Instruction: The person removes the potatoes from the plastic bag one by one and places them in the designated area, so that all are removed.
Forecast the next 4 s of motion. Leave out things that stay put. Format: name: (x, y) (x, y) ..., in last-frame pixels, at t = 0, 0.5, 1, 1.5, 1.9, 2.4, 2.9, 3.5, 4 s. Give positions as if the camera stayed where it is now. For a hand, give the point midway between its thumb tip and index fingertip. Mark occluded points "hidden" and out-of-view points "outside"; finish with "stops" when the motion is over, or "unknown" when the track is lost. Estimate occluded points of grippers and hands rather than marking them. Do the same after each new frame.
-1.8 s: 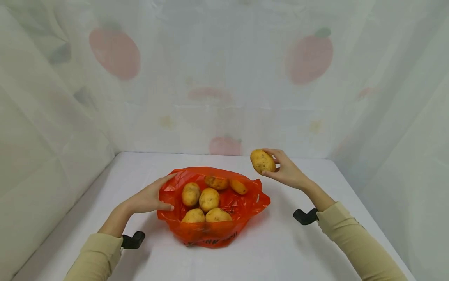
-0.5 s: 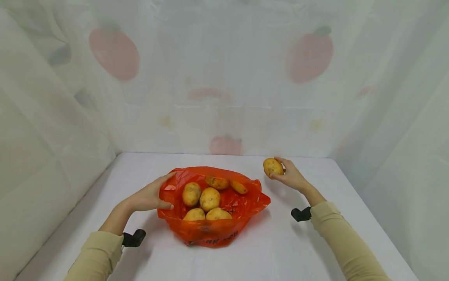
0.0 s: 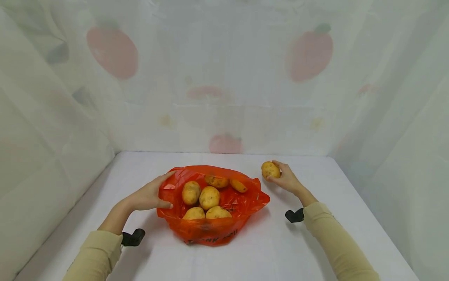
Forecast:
right hand: (266, 170) (264, 171) (262, 173) (263, 172) (267, 168) (267, 164) (258, 166) (241, 179) (229, 184)

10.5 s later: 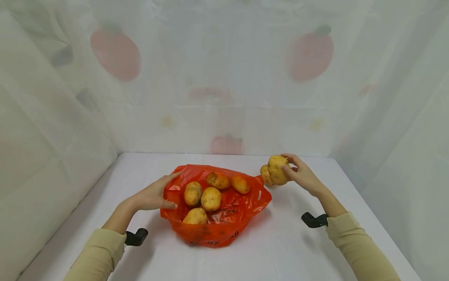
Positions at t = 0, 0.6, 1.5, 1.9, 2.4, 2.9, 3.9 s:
yellow potato: (279, 170) (286, 170) (289, 174) stops
right hand: (277, 162) (283, 162) (288, 166) (288, 166) stops

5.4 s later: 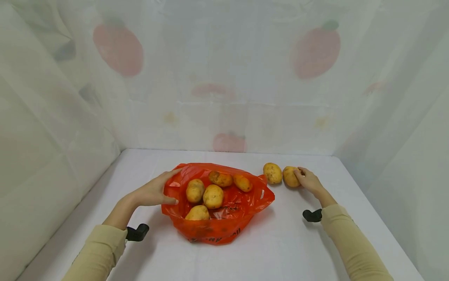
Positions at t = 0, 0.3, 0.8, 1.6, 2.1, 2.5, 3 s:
right hand: (293, 169) (293, 169) (291, 167) (286, 162) (274, 162) (261, 165) (243, 174)

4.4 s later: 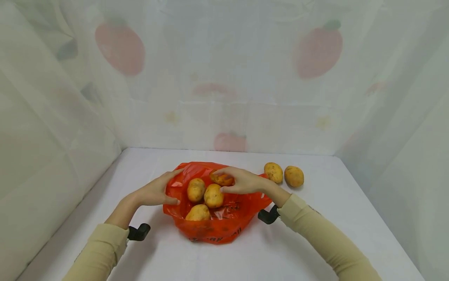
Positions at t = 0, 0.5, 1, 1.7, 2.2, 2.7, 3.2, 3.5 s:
right hand: (211, 184) (209, 189) (208, 190) (208, 196) (207, 199) (206, 200) (210, 198) (212, 197)

